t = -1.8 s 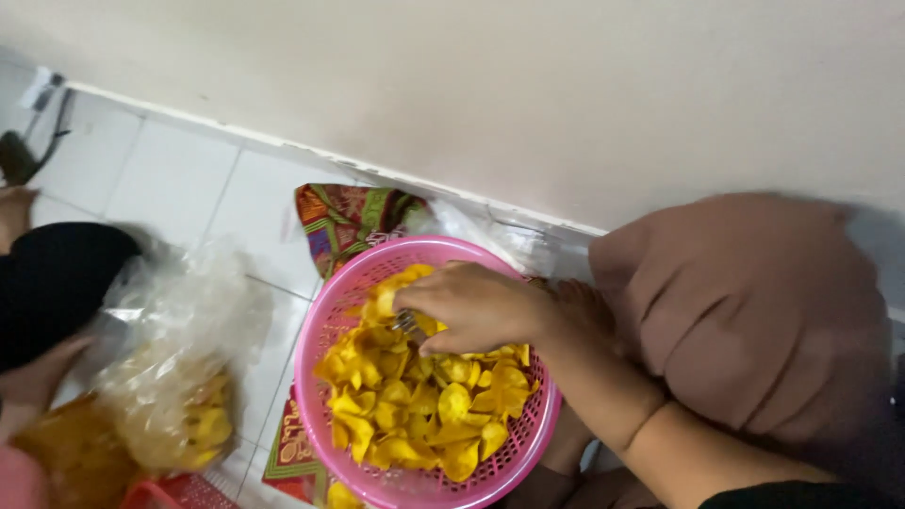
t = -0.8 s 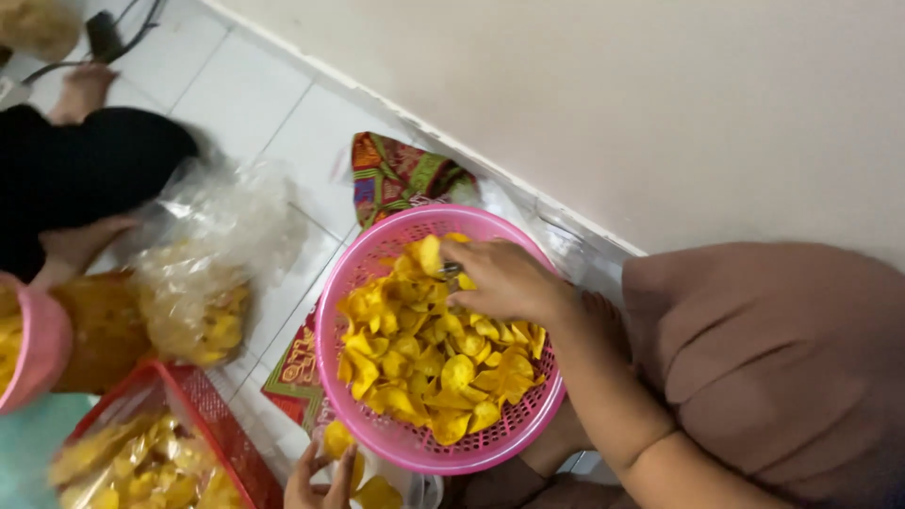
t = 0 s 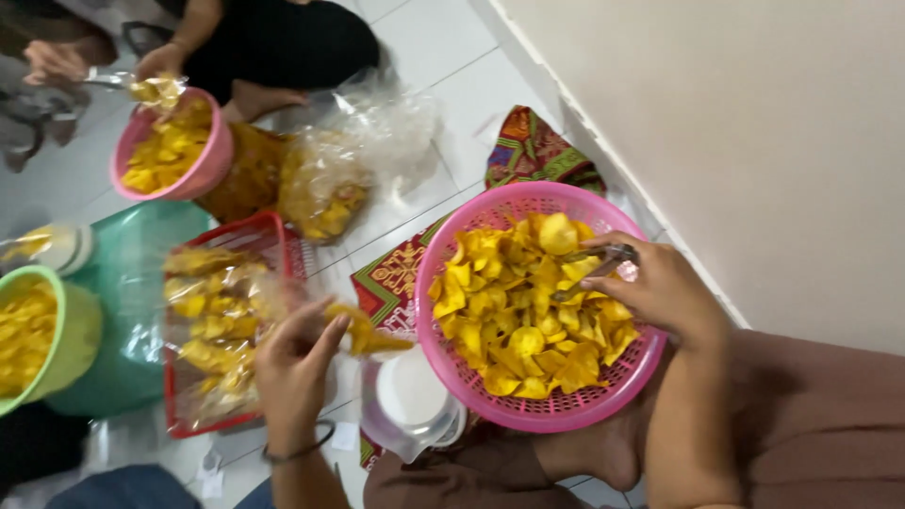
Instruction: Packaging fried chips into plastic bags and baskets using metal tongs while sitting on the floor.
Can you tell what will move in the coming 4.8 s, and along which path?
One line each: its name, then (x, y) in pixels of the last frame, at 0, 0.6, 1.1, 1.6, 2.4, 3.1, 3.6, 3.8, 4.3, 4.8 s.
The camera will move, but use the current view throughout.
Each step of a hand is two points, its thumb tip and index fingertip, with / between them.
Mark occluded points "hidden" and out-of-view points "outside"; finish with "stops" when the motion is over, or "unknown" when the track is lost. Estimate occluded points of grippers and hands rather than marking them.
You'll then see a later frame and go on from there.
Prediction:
metal tongs: (594, 263) (593, 265) (595, 273) (601, 271) (519, 327) (719, 204) (658, 242) (682, 224) (707, 217) (772, 260)
small clear bag filled with chips: (353, 329) (314, 275) (250, 373) (239, 361) (276, 367) (276, 367) (276, 367) (276, 367) (276, 367) hidden
small clear plastic bag: hidden hidden hidden hidden hidden hidden (643, 228) (654, 224) (681, 259) (693, 319)
left hand: (344, 323)/(330, 301) (270, 278)/(268, 265) (192, 367)/(187, 352) (254, 357)/(253, 347) (483, 392)/(425, 286) (538, 361)/(512, 320) (526, 366)/(510, 332) (527, 366)/(512, 335) (552, 353)/(539, 323) (666, 314)/(670, 265)
right hand: (589, 289)/(585, 251) (585, 289)/(594, 257) (589, 296)/(584, 258) (595, 293)/(592, 256) (544, 357)/(511, 290) (702, 227)/(699, 213) (653, 262)/(663, 271) (663, 251)/(677, 262) (699, 243)/(707, 243) (711, 267)/(693, 277)

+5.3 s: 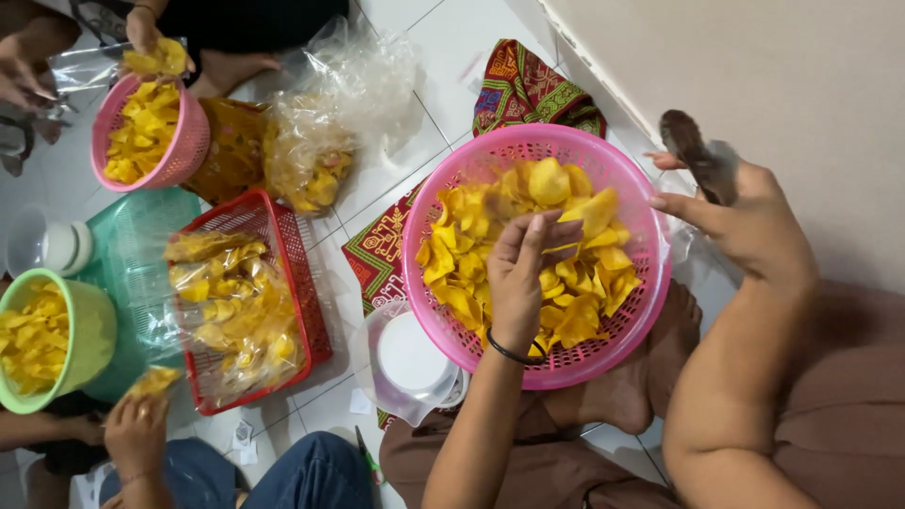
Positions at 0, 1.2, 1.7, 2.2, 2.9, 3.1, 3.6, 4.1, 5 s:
metal tongs: (699, 158) (703, 130) (590, 207) (599, 242) (558, 251) (555, 245) (580, 231) (559, 258) (570, 255)
small clear plastic bag: (552, 223) (486, 231) (517, 235) (455, 209) (454, 224) (462, 213) (461, 226) (467, 232) (469, 239)
left hand: (535, 223)/(558, 216) (428, 244)/(448, 233) (472, 265)/(496, 206) (459, 238)/(469, 214) (509, 274)/(487, 214) (517, 265)/(500, 214) (493, 257)/(489, 227) (514, 271)/(509, 224) (528, 297)/(506, 234)
right hand: (658, 209)/(663, 164) (674, 162)/(684, 140) (546, 246)/(543, 217) (626, 275)/(602, 245) (594, 277)/(563, 236) (578, 269)/(561, 235) (585, 263)/(575, 219) (569, 285)/(579, 273) (581, 280)/(576, 263)

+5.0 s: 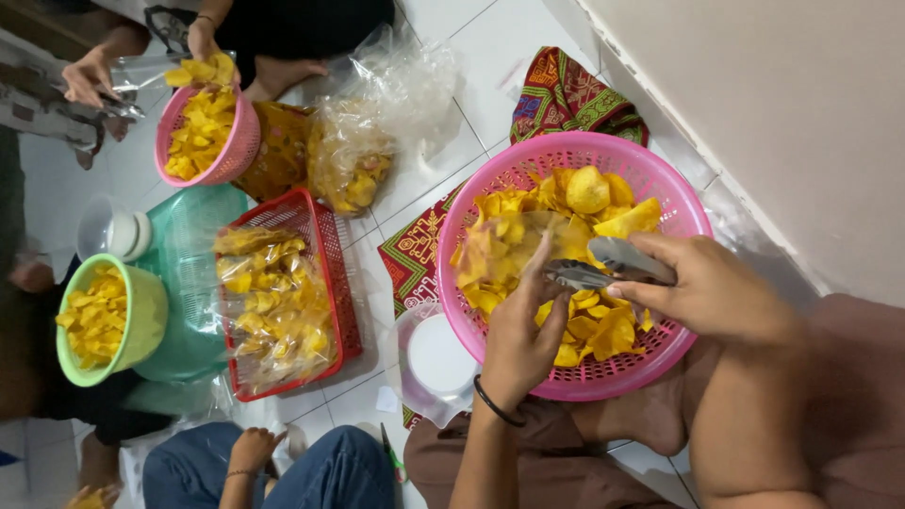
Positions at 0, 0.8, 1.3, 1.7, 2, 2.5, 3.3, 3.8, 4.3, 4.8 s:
metal tongs: (611, 266) (749, 201) (633, 244) (623, 243) (596, 261) (586, 251) (586, 253) (603, 237) (614, 259) (591, 251)
small clear plastic bag: (509, 243) (515, 246) (499, 249) (485, 234) (494, 230) (494, 221) (493, 223) (489, 226) (486, 230) (484, 240)
left hand: (566, 305)/(548, 241) (546, 284)/(555, 268) (514, 276)/(498, 271) (489, 261)/(493, 239) (493, 268)/(500, 230) (498, 269)/(490, 230) (495, 266)/(481, 229) (513, 265)/(500, 231) (493, 262)/(493, 246) (495, 266)/(495, 236)
right hand: (622, 292)/(617, 274) (700, 237)/(703, 230) (630, 254)/(619, 220) (642, 283)/(634, 244) (615, 314)/(596, 228) (603, 307)/(590, 215) (599, 305)/(597, 218) (601, 282)/(603, 193) (635, 310)/(610, 226) (606, 304)/(588, 225)

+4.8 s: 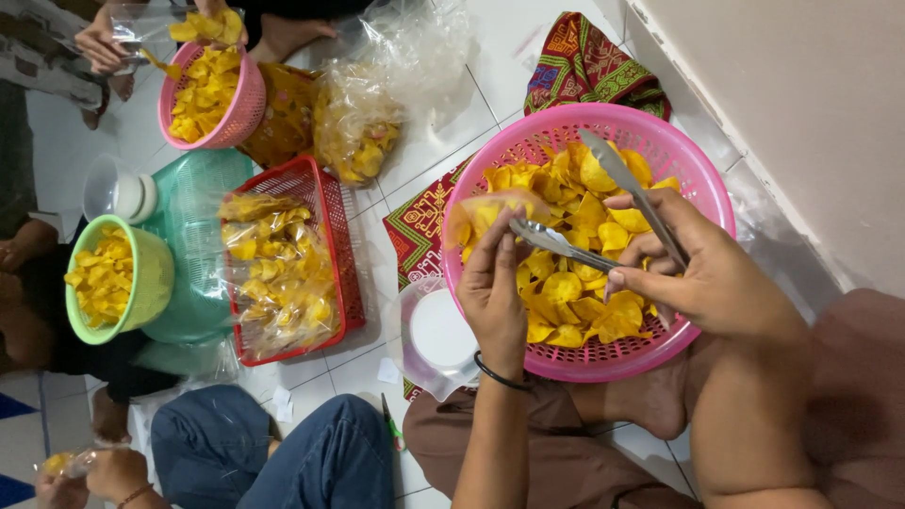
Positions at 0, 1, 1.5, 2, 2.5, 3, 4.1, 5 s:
metal tongs: (611, 229) (666, 180) (681, 184) (606, 235) (594, 195) (636, 232) (593, 235) (609, 216)
small clear plastic bag: (498, 215) (570, 184) (574, 186) (506, 208) (528, 217) (488, 266) (543, 311) (561, 311)
left hand: (509, 242)/(510, 211) (602, 271)/(618, 270) (547, 258)/(562, 217) (505, 255)/(493, 210) (583, 288)/(556, 234) (473, 265)/(460, 234) (480, 283)/(481, 258) (540, 333)/(541, 213)
right hand: (623, 285)/(609, 202) (596, 227)/(610, 204) (633, 224)/(645, 193) (621, 292)/(607, 265) (609, 239)/(608, 215) (659, 280)/(642, 212) (586, 270)/(585, 192) (645, 201)/(627, 204)

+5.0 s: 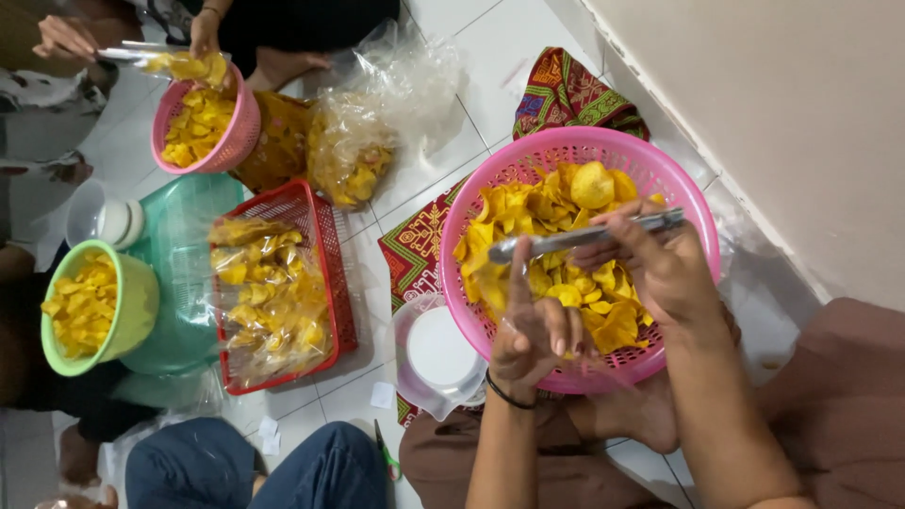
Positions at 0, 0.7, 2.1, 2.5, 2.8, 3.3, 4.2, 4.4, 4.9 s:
metal tongs: (587, 235) (605, 242) (652, 221) (662, 198) (665, 183) (735, 201) (586, 231) (572, 234) (713, 235)
small clear plastic bag: (544, 325) (540, 334) (524, 331) (516, 308) (521, 301) (475, 257) (487, 240) (503, 245) (610, 226)
left hand: (525, 346)/(524, 233) (523, 358)/(535, 237) (495, 360)/(514, 242) (473, 296)/(486, 241) (464, 281)/(476, 242) (422, 247)/(425, 223) (500, 240)/(507, 210) (512, 244)/(534, 215) (553, 304)/(573, 281)
right hand: (620, 220)/(603, 224) (619, 257)/(618, 229) (649, 258)/(640, 190) (647, 217)/(665, 170) (653, 188)/(670, 165) (794, 188)/(792, 175) (590, 246)/(603, 219) (557, 248)/(568, 224) (708, 283)/(718, 212)

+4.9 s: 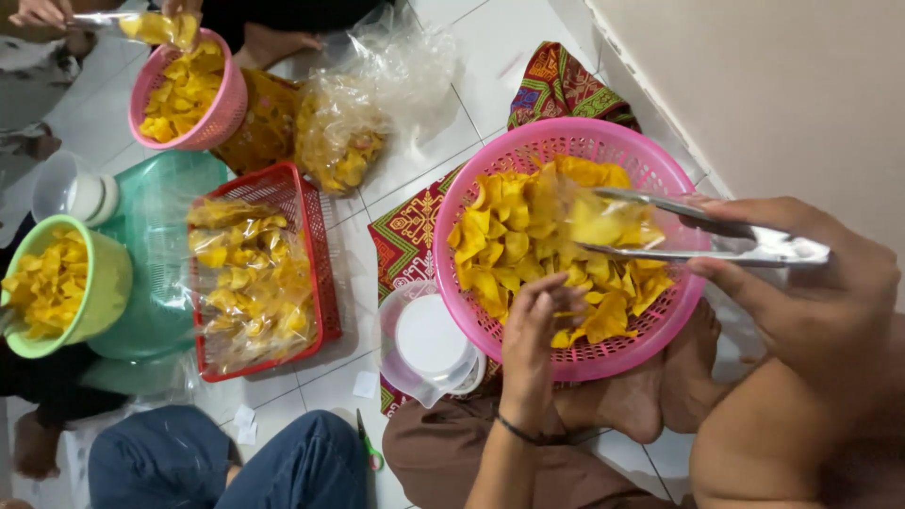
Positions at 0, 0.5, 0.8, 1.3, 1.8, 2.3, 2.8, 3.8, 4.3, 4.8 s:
metal tongs: (707, 233) (610, 335) (599, 328) (623, 313) (715, 255) (719, 312) (653, 270) (612, 208) (607, 219) (624, 211)
small clear plastic bag: (605, 222) (562, 313) (560, 302) (567, 290) (618, 243) (595, 287) (599, 263) (483, 248) stops
left hand: (545, 300)/(565, 277) (592, 318)/(566, 274) (600, 311)/(560, 260) (585, 292)/(567, 255) (605, 324)/(517, 234) (573, 294)/(550, 262) (614, 299)/(571, 227) (505, 286)/(484, 282) stops
right hand: (700, 281)/(713, 211) (596, 364)/(576, 310) (582, 355)/(570, 296) (591, 341)/(595, 299) (694, 297)/(707, 231) (701, 326)/(714, 298) (647, 308)/(655, 252) (595, 218)/(614, 184) (585, 246)/(597, 201) (610, 226)/(611, 200)

